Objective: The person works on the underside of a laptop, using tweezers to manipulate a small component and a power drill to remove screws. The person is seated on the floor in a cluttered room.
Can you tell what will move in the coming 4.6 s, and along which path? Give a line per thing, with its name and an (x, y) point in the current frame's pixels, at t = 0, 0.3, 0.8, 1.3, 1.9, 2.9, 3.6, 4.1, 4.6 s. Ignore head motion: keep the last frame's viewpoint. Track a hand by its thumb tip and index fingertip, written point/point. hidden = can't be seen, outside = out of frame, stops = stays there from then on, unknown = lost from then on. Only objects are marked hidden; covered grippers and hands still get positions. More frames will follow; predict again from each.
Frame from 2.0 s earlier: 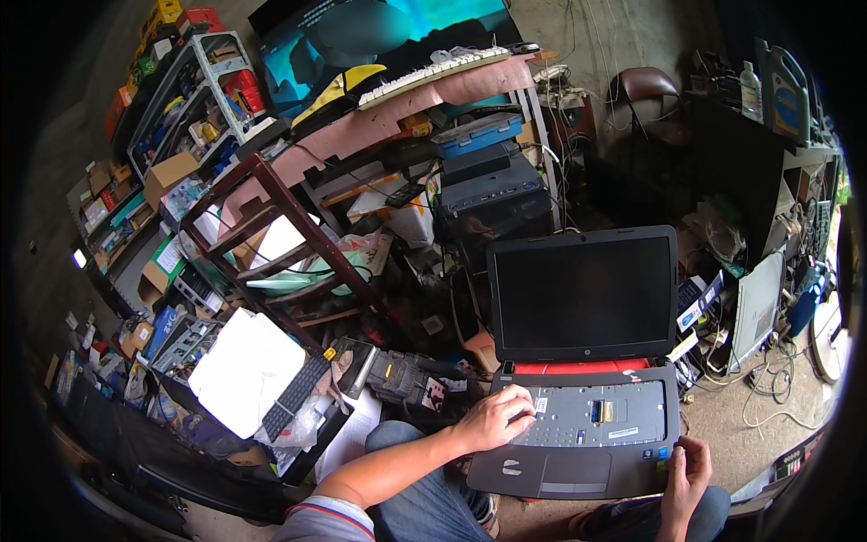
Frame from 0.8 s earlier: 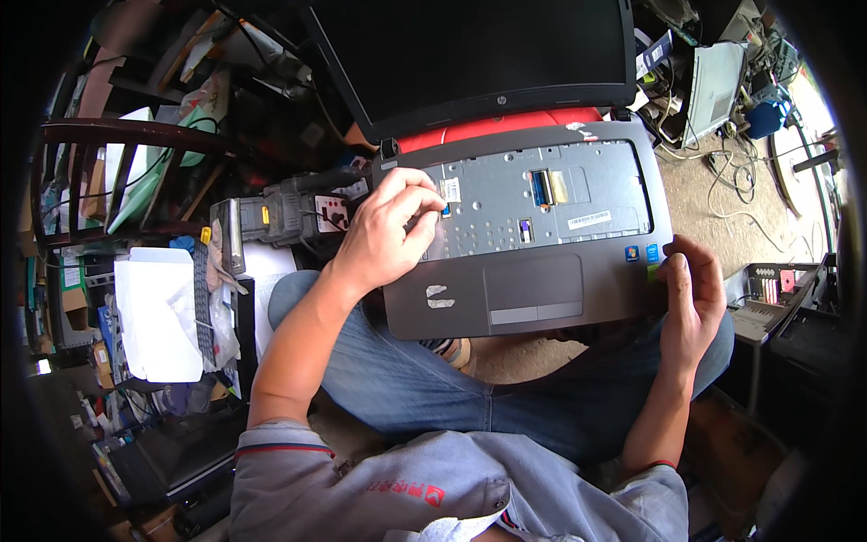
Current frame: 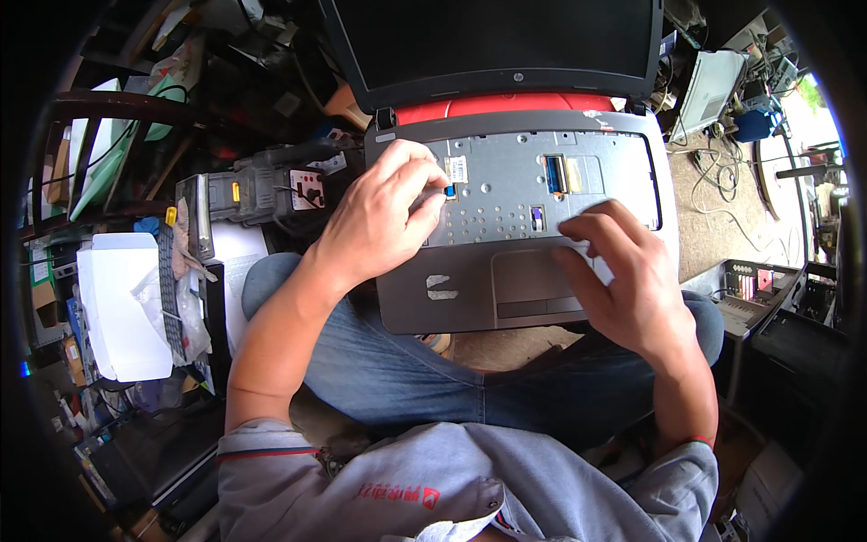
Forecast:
left hand: (432, 196)/(436, 184) (432, 206)/(441, 190) (426, 200)/(435, 190) (424, 201)/(436, 186) (426, 198)/(438, 186) (435, 214)/(443, 199) (444, 198)/(450, 188) stops
right hand: (573, 253)/(577, 232) (524, 238)/(526, 220) (524, 240)/(527, 224) (524, 241)/(522, 225) (522, 242)/(523, 225) (490, 242)/(468, 219) (468, 224)/(468, 207) (466, 225)/(469, 208) (476, 229)/(474, 202)

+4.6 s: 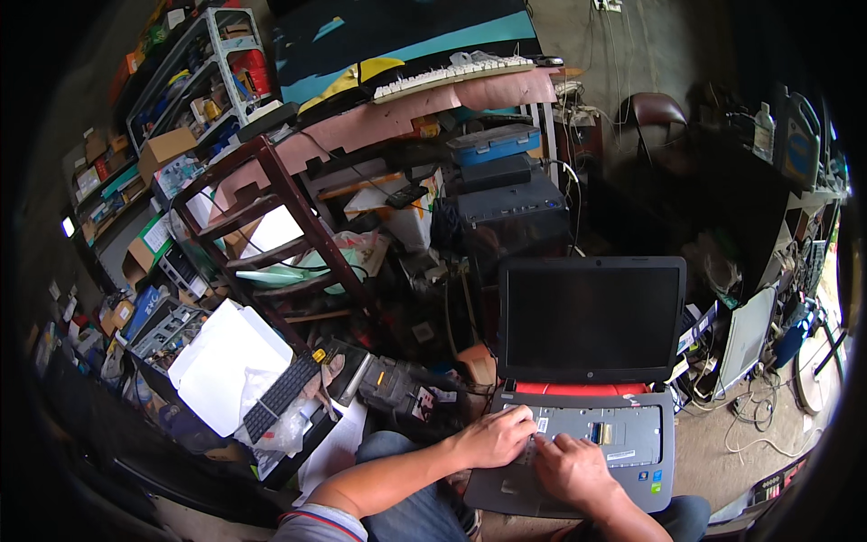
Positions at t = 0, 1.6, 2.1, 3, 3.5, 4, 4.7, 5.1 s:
right hand: (543, 460)/(546, 444) (647, 465)/(649, 451) (583, 462)/(581, 449) (553, 469)/(549, 459) (549, 481)/(553, 472) stops

